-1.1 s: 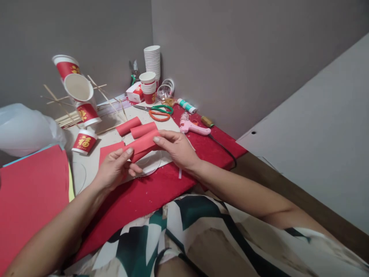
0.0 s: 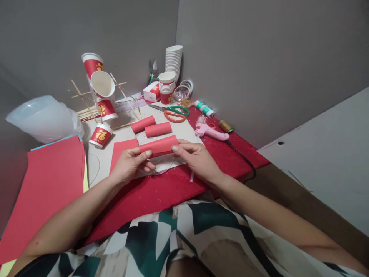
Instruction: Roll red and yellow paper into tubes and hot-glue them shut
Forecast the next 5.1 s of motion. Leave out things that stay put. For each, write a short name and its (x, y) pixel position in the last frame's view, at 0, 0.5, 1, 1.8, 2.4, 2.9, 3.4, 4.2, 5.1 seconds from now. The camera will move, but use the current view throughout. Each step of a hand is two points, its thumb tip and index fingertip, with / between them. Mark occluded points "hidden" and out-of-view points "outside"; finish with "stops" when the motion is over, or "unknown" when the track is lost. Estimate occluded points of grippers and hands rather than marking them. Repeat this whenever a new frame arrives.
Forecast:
red paper sheet: (159, 147) (161, 140) (163, 130) (160, 132) (160, 133) (155, 134) (151, 140) (155, 142) (159, 142)
left hand: (154, 152)/(155, 153) (152, 150)/(151, 151) (145, 144)/(146, 145) (145, 146)/(147, 147) (146, 145)/(148, 147) (136, 137)/(139, 140) (144, 142)/(144, 150) (148, 145)/(149, 150) (148, 146)/(148, 151)
right hand: (171, 148)/(168, 154) (171, 139)/(174, 141) (170, 125)/(173, 127) (168, 130)/(173, 132) (167, 130)/(173, 134) (164, 131)/(167, 137) (165, 134)/(163, 143) (166, 141)/(168, 149) (172, 132)/(170, 141)

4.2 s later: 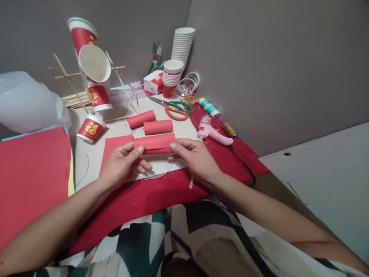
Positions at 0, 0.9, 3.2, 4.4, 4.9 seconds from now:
red paper sheet: (155, 144) (159, 144) (158, 148) (162, 152) (162, 155)
pink hot glue gun: (213, 133) (213, 133) (190, 141) hidden (198, 112)
right hand: (168, 144)/(169, 152) (176, 134)/(172, 143) (175, 151)/(169, 144) unknown

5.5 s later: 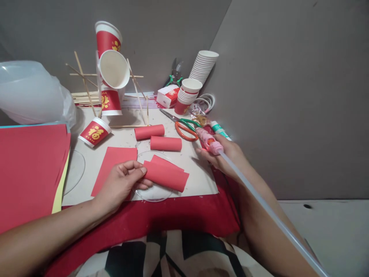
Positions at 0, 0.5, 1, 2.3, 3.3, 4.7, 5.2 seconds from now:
red paper sheet: (166, 174) (165, 175) (160, 184) stops
red paper tube: (149, 132) (149, 132) (149, 132) (136, 153) (149, 168) (165, 149) (160, 152)
pink hot glue gun: (209, 142) (208, 150) (216, 158) stops
left hand: (150, 168)/(145, 172) (149, 165)/(147, 170) (144, 161)/(143, 166) (147, 182)/(141, 161) (157, 184)/(157, 160) (149, 162)/(143, 179) (149, 164)/(137, 182)
right hand: (197, 150)/(208, 147) (202, 155)/(213, 149) (197, 137)/(196, 139) (152, 169)/(153, 170) (167, 171)/(166, 165) (183, 142)/(179, 140) (179, 145)/(172, 145)

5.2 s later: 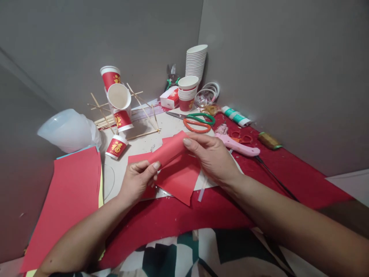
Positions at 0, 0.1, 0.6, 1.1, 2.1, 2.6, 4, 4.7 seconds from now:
red paper tube: (169, 151) (168, 150) (167, 150) (166, 149) (164, 176) (162, 165) (151, 156) (160, 151)
left hand: (161, 162)/(156, 180) (162, 163)/(156, 180) (162, 163)/(154, 178) (162, 163)/(160, 172) (174, 185)/(177, 168) (174, 182)/(171, 162) (156, 155)/(163, 155) (140, 147)/(138, 147)
right hand: (181, 140)/(177, 142) (180, 141)/(175, 144) (179, 144)/(175, 144) (178, 146)/(175, 148) (172, 171)/(173, 171) (173, 169)/(166, 157) (162, 182)/(166, 175) (175, 157)/(177, 154)

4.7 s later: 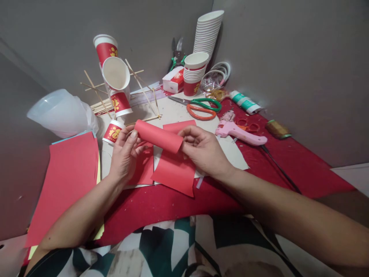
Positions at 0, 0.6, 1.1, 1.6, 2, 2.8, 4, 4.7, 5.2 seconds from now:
red paper sheet: (175, 169) (175, 169) (175, 169) (176, 166) (178, 143) (158, 143) (160, 142) (163, 159) (165, 164)
red paper tube: (159, 136) (161, 134) (145, 128) (144, 128) (141, 127) stops
left hand: (138, 132)/(136, 132) (138, 132)/(139, 131) (135, 131)/(132, 135) (138, 135)/(135, 138) (128, 131)/(123, 133) (147, 139)/(147, 140) (152, 143)/(150, 132) (148, 164)/(161, 152) (161, 164)/(172, 158)
right hand: (175, 143)/(178, 141) (177, 144)/(181, 140) (179, 135)/(177, 133) (192, 192)/(184, 182) (199, 147)/(194, 148) (170, 147)/(178, 155) (172, 143)/(178, 143) (170, 152)/(170, 154) (171, 154)/(181, 158)

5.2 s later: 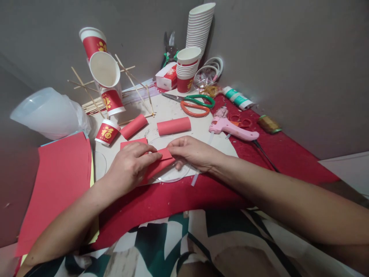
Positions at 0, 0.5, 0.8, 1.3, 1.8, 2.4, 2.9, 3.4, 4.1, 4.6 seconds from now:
red paper sheet: (159, 163) (158, 158) (159, 148) (153, 136) (149, 141) (151, 140) (148, 141) (149, 141) (158, 127) (158, 131)
left hand: (154, 164)/(166, 158) (154, 162)/(159, 157) (146, 156)/(161, 144) (140, 140)/(137, 137) (134, 139)/(137, 146) (142, 144)/(143, 146) (140, 140)/(140, 151) (140, 142)/(142, 150) (127, 142)/(127, 132) (130, 151)/(128, 140)
right hand: (164, 153)/(175, 157) (163, 147)/(168, 152) (164, 147)/(168, 148) (168, 137)/(172, 135) (165, 143)/(171, 139) (166, 141)/(173, 138) (161, 149)/(160, 145) (161, 150)/(160, 145) (170, 138)/(171, 135) (169, 142)/(168, 137)

